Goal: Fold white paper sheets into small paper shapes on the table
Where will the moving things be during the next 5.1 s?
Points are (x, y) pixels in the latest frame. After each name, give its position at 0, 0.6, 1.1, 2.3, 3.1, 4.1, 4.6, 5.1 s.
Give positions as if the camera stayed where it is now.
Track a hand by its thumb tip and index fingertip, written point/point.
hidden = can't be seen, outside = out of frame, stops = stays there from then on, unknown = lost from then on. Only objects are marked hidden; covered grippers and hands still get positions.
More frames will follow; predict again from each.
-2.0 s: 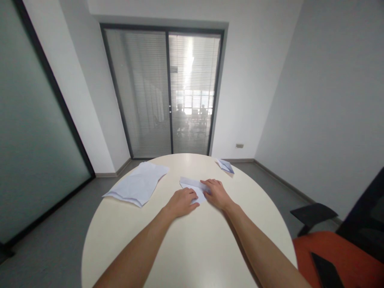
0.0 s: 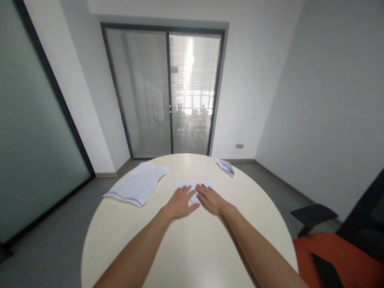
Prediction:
left hand: (199, 204)/(196, 190) (194, 200)/(196, 190) (198, 204)/(195, 192) (194, 196)/(194, 189) (187, 188)/(188, 189) (185, 187)/(185, 183) (190, 196)/(192, 189) (196, 198)/(198, 200)
right hand: (198, 195)/(195, 187) (201, 194)/(201, 184) (202, 194)/(202, 185) (203, 193)/(199, 192) (206, 188)/(205, 190) (212, 183)/(214, 175) (213, 187)/(211, 178) (198, 196)/(192, 191)

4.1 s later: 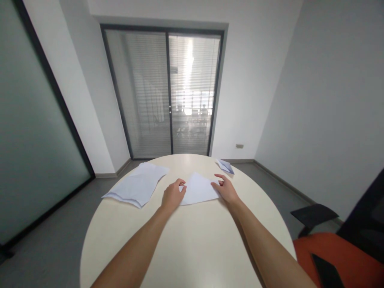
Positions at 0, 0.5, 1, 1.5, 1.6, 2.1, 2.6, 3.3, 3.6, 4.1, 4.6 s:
white folded paper sheet: (197, 190) (199, 193) (195, 199) (199, 198) (200, 199) (193, 190) (191, 187) stops
left hand: (185, 187)/(185, 184) (190, 196)/(192, 189) (196, 198)/(198, 200) (197, 202)/(199, 197) (194, 201)/(199, 197) (189, 195)/(193, 194) (189, 195)/(190, 190) stops
right hand: (212, 183)/(214, 176) (213, 188)/(211, 178) (197, 196)/(192, 191) (205, 193)/(199, 189) (207, 191)/(203, 187) (199, 201)/(195, 193) (197, 205)/(194, 196) (197, 204)/(194, 198) (198, 201)/(194, 199) (198, 197)/(196, 199) (199, 196)/(198, 198)

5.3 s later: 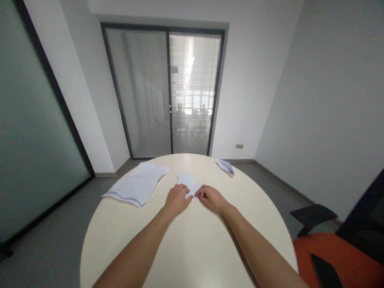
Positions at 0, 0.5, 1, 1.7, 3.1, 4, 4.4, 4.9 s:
white folded paper sheet: (191, 186) (193, 186) (193, 187) (197, 190) (205, 206) (207, 210) stops
left hand: (192, 196)/(189, 192) (190, 196)/(190, 192) (195, 200)/(191, 192) (195, 202)/(195, 192) (200, 219)/(205, 201) (203, 225)/(208, 201) stops
right hand: (201, 197)/(195, 197) (200, 201)/(195, 200) (200, 200)/(194, 199) (202, 201)/(197, 203) (209, 190)/(208, 179) (211, 189)/(207, 185) stops

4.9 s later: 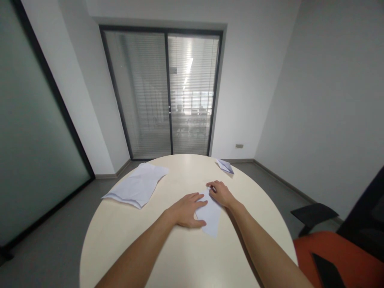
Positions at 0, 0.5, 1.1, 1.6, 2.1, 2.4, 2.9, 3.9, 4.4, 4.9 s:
white folded paper sheet: (208, 210) (206, 209) (200, 196) (198, 193) (197, 189) stops
left hand: (204, 227)/(208, 203) (203, 223)/(204, 198) (191, 199)/(193, 191) (186, 194)/(187, 199) (192, 197)/(188, 194) stops
right hand: (212, 191)/(207, 186) (213, 190)/(207, 190) (213, 192)/(210, 186) (211, 192)/(209, 187) (204, 196)/(208, 185) (204, 197)/(207, 185) (204, 197)/(207, 185) (205, 196)/(207, 195) (206, 194)/(204, 189) (207, 194)/(205, 192)

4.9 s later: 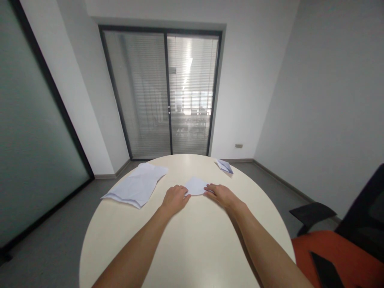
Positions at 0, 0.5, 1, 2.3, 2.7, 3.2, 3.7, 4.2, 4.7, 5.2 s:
left hand: (190, 195)/(188, 194) (188, 190)/(186, 194) (183, 188)/(185, 188) (180, 189)/(179, 190) (179, 189)/(181, 182) (184, 194)/(188, 194) (188, 198)/(191, 192) (190, 196)/(192, 192) (188, 194)/(190, 192) (188, 192)/(189, 193)
right hand: (206, 193)/(203, 191) (209, 189)/(206, 192) (214, 189)/(209, 184) (214, 186)/(212, 186) (215, 187)/(213, 185) (216, 187)/(214, 181) (194, 197)/(190, 190) (201, 193)/(204, 184) (204, 192)/(203, 189) (205, 192)/(203, 191)

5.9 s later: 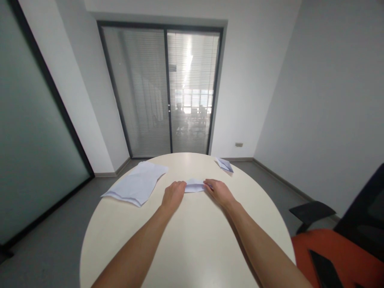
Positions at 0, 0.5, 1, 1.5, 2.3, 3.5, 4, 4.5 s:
left hand: (185, 186)/(186, 187) (181, 187)/(184, 184) (180, 186)/(181, 187) (183, 183)/(183, 183) (185, 181)/(184, 180) (191, 187)/(193, 185) stops
right hand: (205, 185)/(203, 184) (212, 182)/(207, 177) (211, 181)/(208, 179) (211, 179)/(210, 177) (199, 184)/(197, 178) (198, 186)/(195, 184) stops

